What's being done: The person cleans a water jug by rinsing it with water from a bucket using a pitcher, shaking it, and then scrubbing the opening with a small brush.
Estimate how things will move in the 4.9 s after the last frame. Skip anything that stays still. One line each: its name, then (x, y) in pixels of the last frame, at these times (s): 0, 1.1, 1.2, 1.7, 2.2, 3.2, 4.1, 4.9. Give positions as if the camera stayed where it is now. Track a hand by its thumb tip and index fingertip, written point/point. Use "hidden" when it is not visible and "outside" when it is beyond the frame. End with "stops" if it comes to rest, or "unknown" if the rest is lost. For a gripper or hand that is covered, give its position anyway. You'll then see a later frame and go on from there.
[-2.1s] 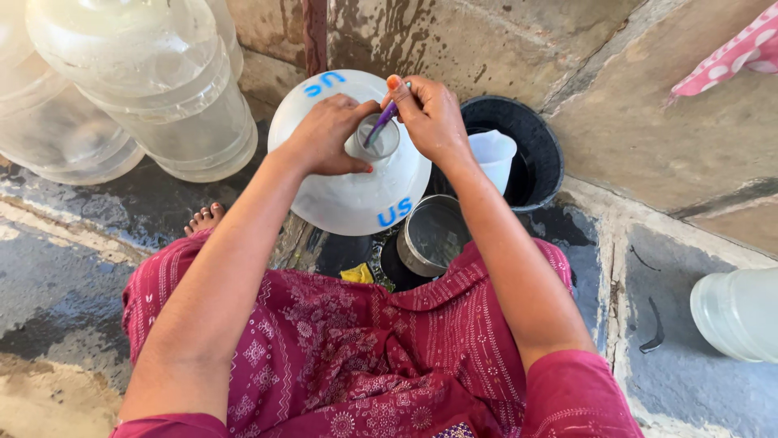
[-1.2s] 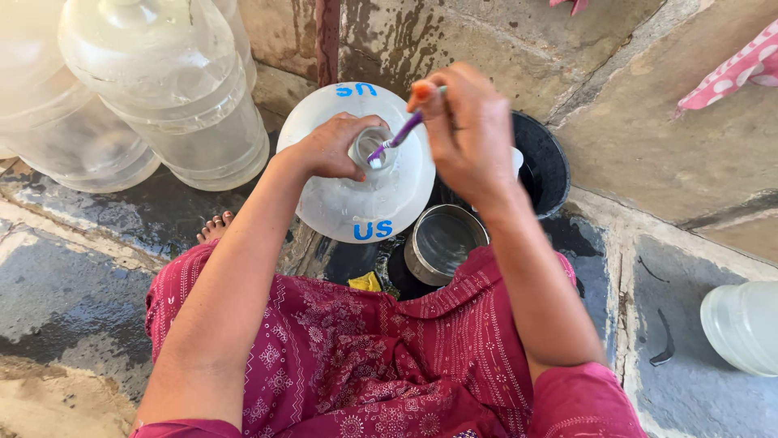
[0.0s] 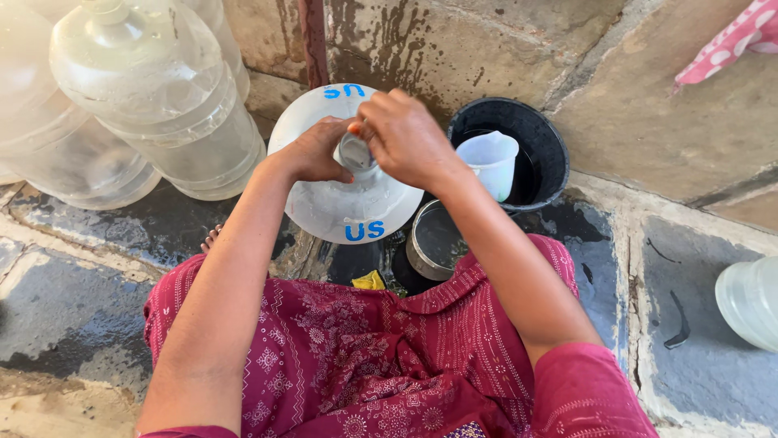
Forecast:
right hand: (367, 125)/(367, 122) (375, 96)/(379, 117) (370, 106)/(379, 123) (367, 105)/(373, 118) (358, 109)/(366, 122) (350, 118)/(363, 122) (377, 120)/(393, 122) (350, 125)/(365, 122)

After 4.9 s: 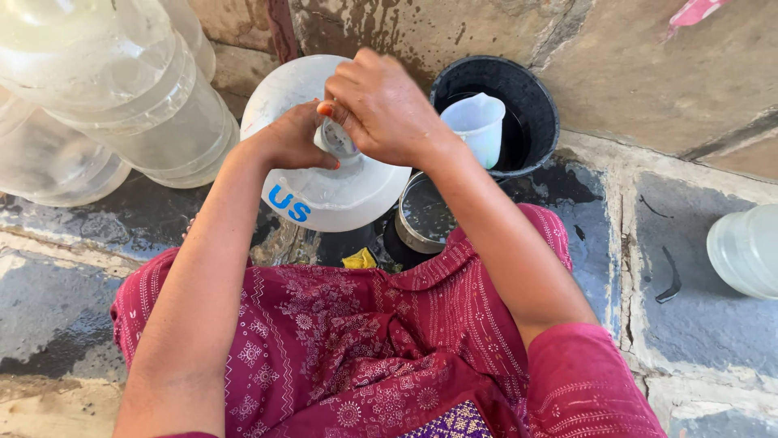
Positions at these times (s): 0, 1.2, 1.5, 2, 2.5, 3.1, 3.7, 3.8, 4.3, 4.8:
left hand: (334, 167)/(341, 121) (331, 169)/(343, 100) (333, 166)/(343, 99) (332, 167)/(350, 111) (333, 167)/(351, 110) (334, 166)/(349, 112) (331, 167)/(336, 126) (329, 166)/(337, 118) (357, 156)/(343, 88) (324, 170)/(342, 120)
right hand: (317, 108)/(334, 103) (343, 82)/(354, 102) (339, 90)/(348, 105) (350, 73)/(354, 83) (355, 81)/(359, 90) (342, 91)/(349, 99) (326, 111)/(332, 107) (327, 101)/(335, 102) (342, 87)/(352, 96) (348, 82)/(352, 94)

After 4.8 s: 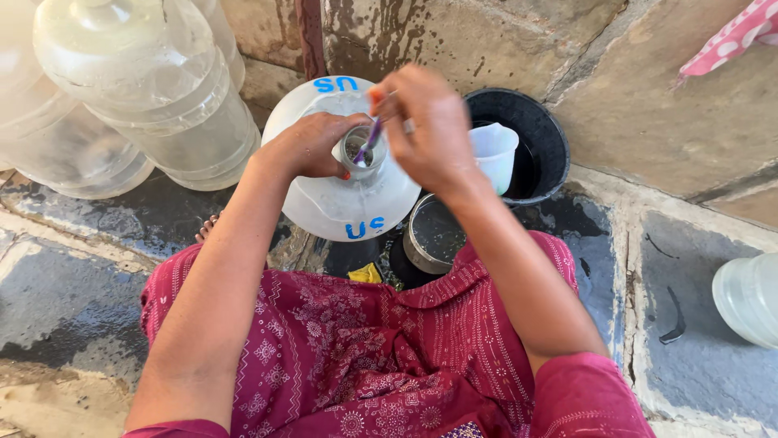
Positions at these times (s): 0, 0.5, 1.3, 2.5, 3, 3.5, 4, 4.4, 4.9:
water jug with blue US lettering: (343, 158) (346, 158) (342, 156) (358, 160) (341, 150) (341, 150) (343, 149) (345, 152) (358, 157)
purple toothbrush: (376, 131) (401, 122) (361, 137) (379, 140) (382, 122) (382, 123) (380, 122) (384, 123) (375, 146)
left hand: (343, 179)/(364, 132) (349, 179)/(375, 135) (348, 177)/(371, 118) (361, 184)/(383, 132) (353, 169)/(369, 117) (352, 170)/(369, 115) (354, 169)/(372, 118) (352, 173)/(373, 121) (363, 180)/(373, 140)
right hand: (381, 99)/(383, 110) (415, 72)/(413, 97) (365, 101)/(366, 112) (372, 108)/(381, 122) (405, 89)/(393, 110) (403, 96)/(390, 107) (396, 109)/(395, 107) (394, 104)/(387, 116) (365, 134)/(369, 126)

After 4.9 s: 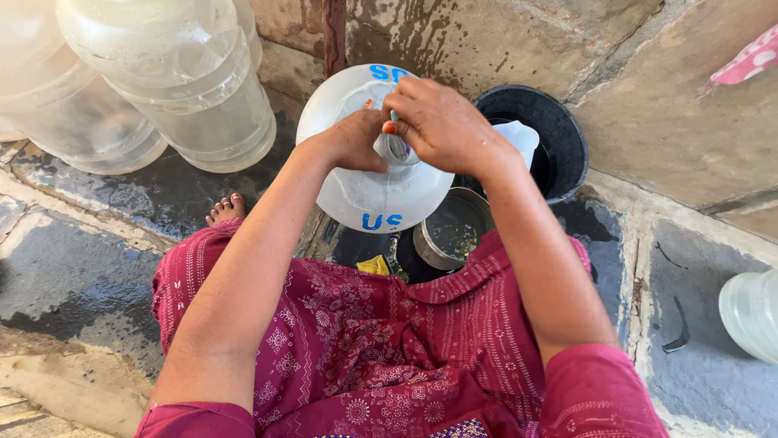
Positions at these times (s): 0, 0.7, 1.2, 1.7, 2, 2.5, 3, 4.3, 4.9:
purple toothbrush: (400, 137) (411, 101) (407, 106) (404, 126) (406, 104) (402, 120) (394, 135) (392, 125) (396, 125)
left hand: (381, 172)/(393, 132) (393, 161)/(399, 96) (368, 174)/(386, 100) (376, 169)/(400, 114) (396, 163)/(394, 98) (375, 170)/(396, 118) (376, 172)/(391, 132) (379, 167)/(404, 110) (379, 166)/(402, 120)
right hand: (391, 125)/(395, 117) (435, 75)/(419, 89) (424, 80)/(412, 95) (395, 102)/(404, 108) (415, 75)/(409, 89) (406, 91)/(406, 109) (391, 110)/(391, 114) (397, 95)/(397, 102) (400, 96)/(402, 103)

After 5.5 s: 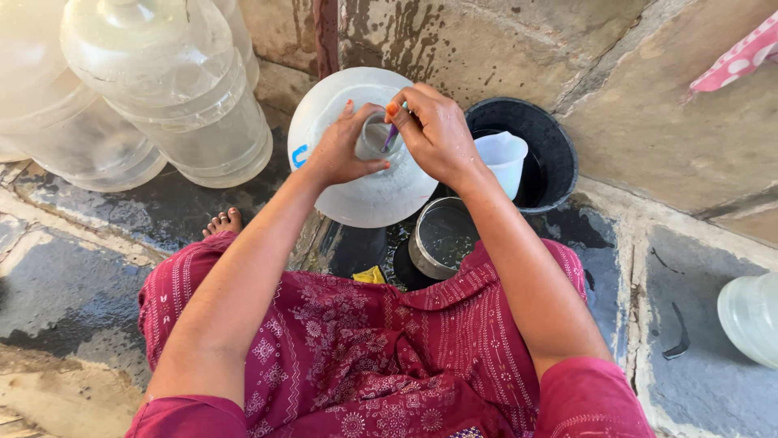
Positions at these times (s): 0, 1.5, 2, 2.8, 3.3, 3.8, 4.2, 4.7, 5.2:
water jug with blue US lettering: (365, 147) (371, 151) (354, 158) (366, 155) (349, 157) (355, 156) (355, 154) (343, 172) (345, 171)
purple toothbrush: (393, 130) (399, 126) (389, 125) (393, 126) (386, 134) (416, 115) (418, 109) (413, 124) (422, 118)
left hand: (385, 166)/(383, 111) (386, 176)/(390, 113) (366, 180)/(378, 120) (394, 181)/(383, 119) (365, 178)/(379, 118) (368, 180)/(388, 127) (381, 177)/(378, 112) (377, 182)/(385, 127) (373, 185)/(385, 136)
right hand: (393, 110)/(397, 116) (400, 96)/(400, 110) (397, 98)/(389, 119) (394, 99)/(393, 109) (392, 109)/(390, 124) (432, 79)/(424, 89) (434, 75)/(429, 90) (437, 85)/(427, 98) (447, 78)/(433, 94)

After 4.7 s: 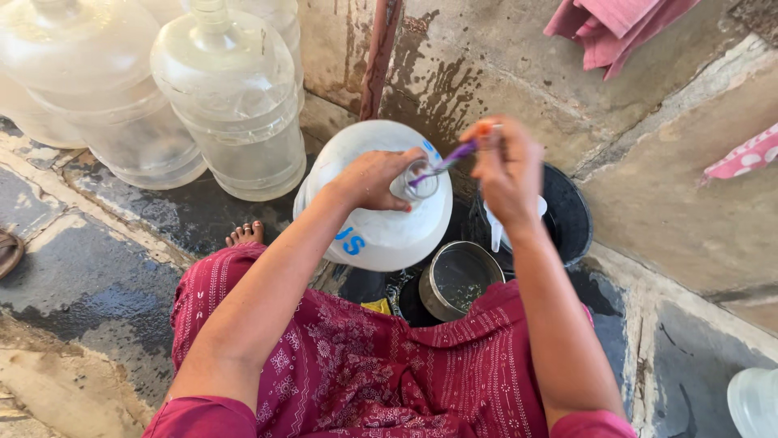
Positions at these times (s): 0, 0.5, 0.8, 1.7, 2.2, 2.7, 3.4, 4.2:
purple toothbrush: (451, 159) (459, 155) (424, 169) (415, 169) (443, 153) (446, 158) (445, 159) (436, 166)
left hand: (406, 209)/(420, 159) (402, 211)/(420, 168) (402, 209)/(421, 163) (401, 204)/(413, 147) (391, 222)/(412, 155) (392, 211)/(409, 156) (413, 222)/(412, 152) (418, 214)/(419, 160)
right hand: (478, 128)/(466, 138) (487, 122)/(472, 135) (435, 142)/(431, 152) (419, 149)/(419, 159) (461, 126)/(450, 134) (468, 126)/(458, 140) (456, 129)/(452, 143) (445, 128)/(441, 141)

